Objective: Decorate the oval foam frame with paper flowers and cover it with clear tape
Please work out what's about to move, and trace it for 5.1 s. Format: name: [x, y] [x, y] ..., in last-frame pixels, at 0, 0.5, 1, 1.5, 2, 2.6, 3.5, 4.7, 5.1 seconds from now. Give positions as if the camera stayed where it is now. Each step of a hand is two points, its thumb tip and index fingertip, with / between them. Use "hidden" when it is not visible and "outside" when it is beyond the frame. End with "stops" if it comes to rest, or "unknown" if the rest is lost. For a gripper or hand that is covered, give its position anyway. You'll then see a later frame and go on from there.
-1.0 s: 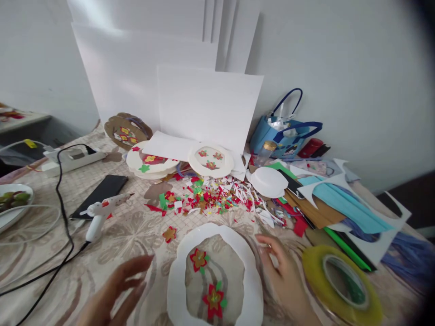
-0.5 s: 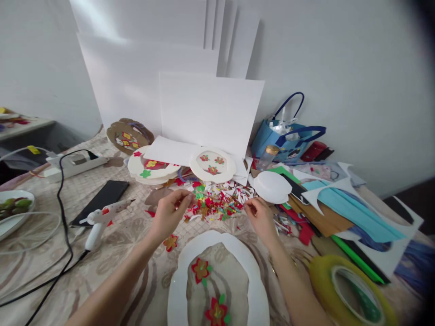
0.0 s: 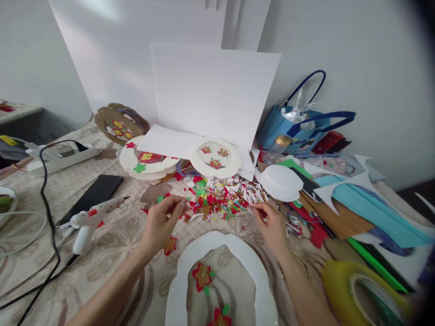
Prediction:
left hand: [185, 204]/[186, 206] [189, 207]/[190, 215] [187, 208]/[188, 215] [184, 206]/[186, 214] [185, 208]/[187, 215] [185, 207]/[187, 214] [187, 212]/[192, 213] [190, 213]/[195, 215] [191, 214]/[198, 213]
right hand: [256, 210]/[253, 210] [256, 211]/[252, 211] [243, 191]/[236, 188] [237, 187]/[230, 185] [224, 202]/[213, 202] [220, 201]/[209, 197] [218, 197]/[210, 196] [221, 217]/[215, 220] [216, 214]/[215, 214]

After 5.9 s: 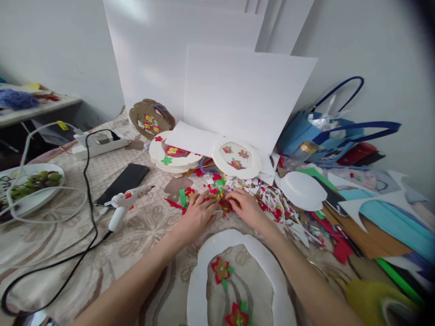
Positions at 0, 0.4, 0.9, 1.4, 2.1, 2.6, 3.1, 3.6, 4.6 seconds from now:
right hand: [232, 201]/[225, 201] [236, 198]/[226, 197] [248, 193]/[240, 191] [251, 190]/[244, 186] [274, 205]/[267, 203] [272, 207]/[261, 198] [272, 205]/[259, 196] [263, 195]/[258, 195] [291, 202]/[279, 198]

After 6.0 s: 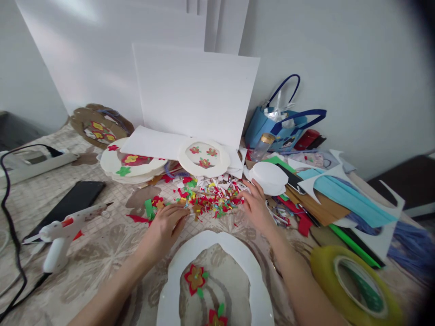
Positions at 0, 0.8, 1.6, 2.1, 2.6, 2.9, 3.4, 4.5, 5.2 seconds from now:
left hand: [186, 218]/[193, 215] [186, 218]/[193, 216] [186, 217]/[193, 215] [186, 217]/[194, 216] [197, 227]/[199, 228] [197, 229]/[198, 232] [197, 227]/[198, 231] [195, 231]/[199, 234] [199, 232]/[201, 235]
right hand: [248, 202]/[236, 199] [245, 203]/[231, 198] [230, 192]/[225, 193] [233, 192]/[230, 193] [210, 221]/[203, 224] [205, 227]/[199, 231] [203, 228]/[200, 228] [203, 229]/[202, 233] [202, 228]/[203, 232]

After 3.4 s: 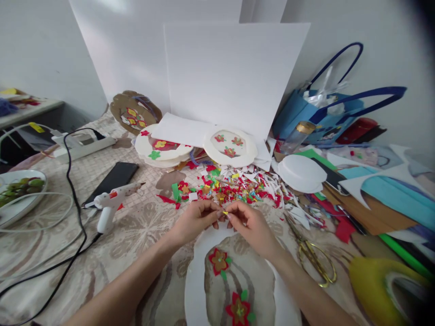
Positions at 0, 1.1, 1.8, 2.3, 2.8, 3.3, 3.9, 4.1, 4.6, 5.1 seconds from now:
right hand: [229, 216]/[226, 215] [229, 217]/[228, 220] [229, 215]/[229, 219] [230, 217]/[226, 210] [232, 216]/[230, 218] [229, 198]/[225, 201] [228, 208]/[225, 210] [228, 212]/[226, 215] stops

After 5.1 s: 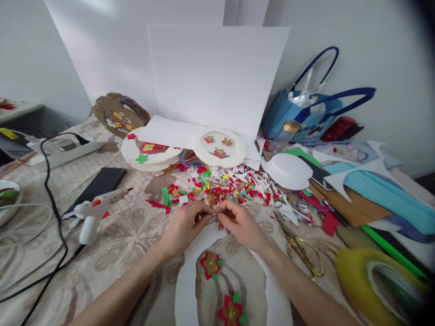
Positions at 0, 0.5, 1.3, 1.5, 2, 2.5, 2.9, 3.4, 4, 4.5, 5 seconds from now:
tiny yellow paper piece: [214, 215] [209, 206] [207, 203] [207, 204] [207, 204] [208, 204] [209, 205] [209, 207] [210, 208] [213, 213] [214, 215]
tiny light blue paper scrap: hidden hidden hidden hidden hidden [247, 192] [247, 192] [246, 187] [248, 186] [217, 213] [216, 216]
left hand: [208, 216]/[212, 216] [210, 210]/[206, 210] [209, 207]/[205, 208] [209, 207]/[205, 208] [209, 208]/[205, 209] [209, 208]/[206, 208] [210, 209]/[207, 210] [210, 211]/[207, 211] [211, 212]/[208, 213] [215, 219]/[213, 219] [216, 220]/[214, 219]
right hand: [218, 213]/[217, 216] [232, 199]/[235, 207] [275, 177]/[274, 184] [259, 185]/[259, 192] [250, 190]/[242, 190] [249, 191]/[243, 193] [250, 190]/[245, 192] [251, 190]/[246, 191] [250, 189]/[247, 189] [225, 213]/[220, 213] [221, 217]/[217, 216]

